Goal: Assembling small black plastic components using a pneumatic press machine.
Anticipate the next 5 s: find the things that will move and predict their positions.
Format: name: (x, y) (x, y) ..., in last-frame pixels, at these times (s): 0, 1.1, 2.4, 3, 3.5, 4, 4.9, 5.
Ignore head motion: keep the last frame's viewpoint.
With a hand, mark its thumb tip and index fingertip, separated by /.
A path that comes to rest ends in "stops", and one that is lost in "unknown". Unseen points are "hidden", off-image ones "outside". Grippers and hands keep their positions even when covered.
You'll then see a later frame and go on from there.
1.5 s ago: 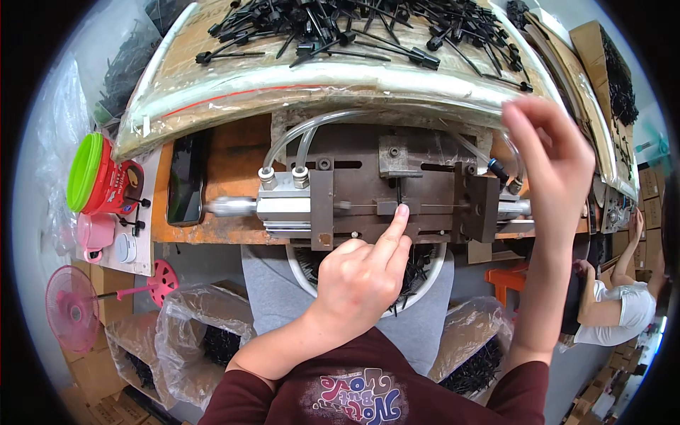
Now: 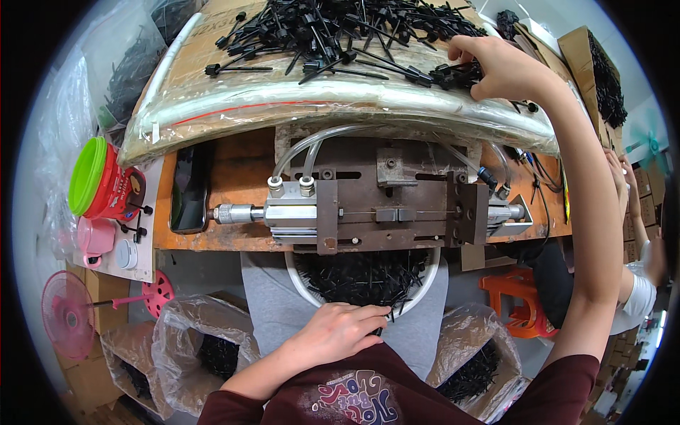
bunch of black plastic stems: (459, 74) (493, 22) (499, 234) (492, 259) (484, 264) (498, 263) (472, 280) (472, 284)
black plastic stem: hidden hidden (400, 240) (398, 204) (398, 228) hidden hidden hidden
black plastic stem: hidden hidden (462, 225) (455, 255) (434, 285) (401, 214) hidden hidden
black plastic stem: hidden hidden hidden hidden hidden hidden (407, 230) (399, 215)
left hand: (380, 342)/(381, 325) (365, 332)/(368, 318) (391, 293)/(391, 272) (392, 265)/(397, 248) (419, 324)/(431, 278) (394, 279)/(401, 260) (394, 301)/(407, 277) (383, 283)/(397, 261)
right hand: (479, 85)/(464, 60) (481, 7)/(484, 10) (514, 228)/(508, 220) (507, 252)/(499, 246) (486, 258)/(475, 256) (489, 262)/(498, 248) (455, 254)/(477, 247) (453, 260)/(486, 263)

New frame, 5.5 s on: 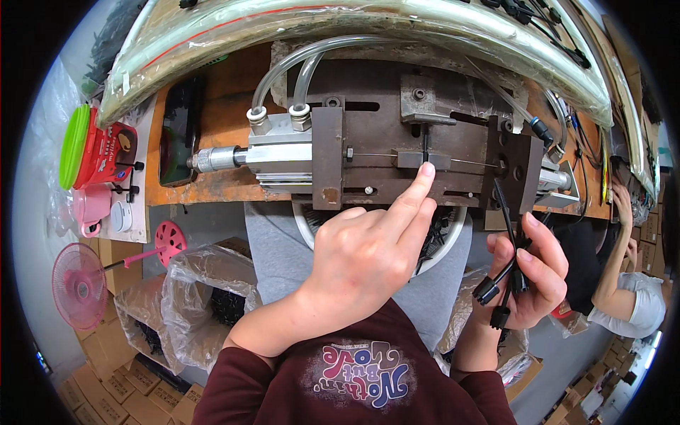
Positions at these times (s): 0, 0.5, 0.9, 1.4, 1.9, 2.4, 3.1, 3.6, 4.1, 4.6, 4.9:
bunch of black plastic stems: (508, 271) (481, 262) (498, 256) (505, 259) (502, 265) (469, 285) hidden hidden hidden hidden hidden
black plastic stem: (426, 149) (422, 180) hidden hidden hidden hidden hidden hidden hidden hidden hidden
black plastic stem: (499, 278) (470, 273) (440, 171) (427, 154) (426, 148) (419, 183) hidden hidden hidden hidden hidden
black plastic stem: hidden hidden hidden (504, 238) (499, 239) (454, 244) (428, 148) (414, 205) hidden hidden hidden
black plastic stem: hidden hidden hidden hidden (504, 306) (473, 310) (522, 284) (444, 295) (426, 151) (424, 178) (424, 178)
black plastic stem: (419, 299) (425, 313) hidden hidden hidden (408, 292) (387, 297) (373, 300) (437, 283) (488, 265) (409, 290)
left hand: (403, 228)/(420, 206) (449, 312)/(464, 285) (408, 254)/(427, 228) (414, 225)/(414, 209) (413, 224)/(414, 206) (432, 283)/(446, 246) (414, 230)/(423, 207) (412, 334)/(429, 295) (407, 229)/(415, 206) (442, 248)/(423, 223) (415, 241)/(372, 275)
right hand: (485, 242)/(522, 256) (451, 247)/(480, 247) (472, 226)/(497, 230) (486, 230)/(507, 229) (482, 235)/(501, 232) (455, 237)/(466, 223) (487, 243)/(508, 237) (447, 246)/(464, 230) (493, 249)/(523, 218) (484, 266)/(499, 257) (422, 305)/(452, 285)

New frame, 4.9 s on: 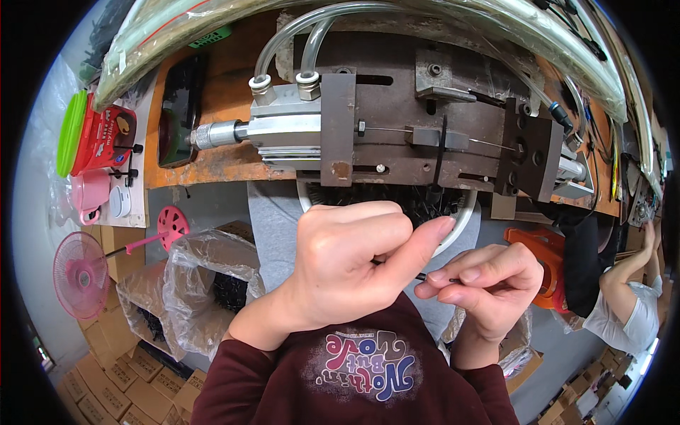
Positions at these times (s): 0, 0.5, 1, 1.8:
black plastic stem: (423, 277) (426, 284) (467, 234) (438, 128)
left hand: (430, 225)/(383, 261) (434, 228)/(392, 267) (432, 276)/(471, 230) (423, 212)/(432, 191)
right hand: (436, 294)/(468, 274) (421, 294)/(441, 289) (491, 228)/(512, 199) outside

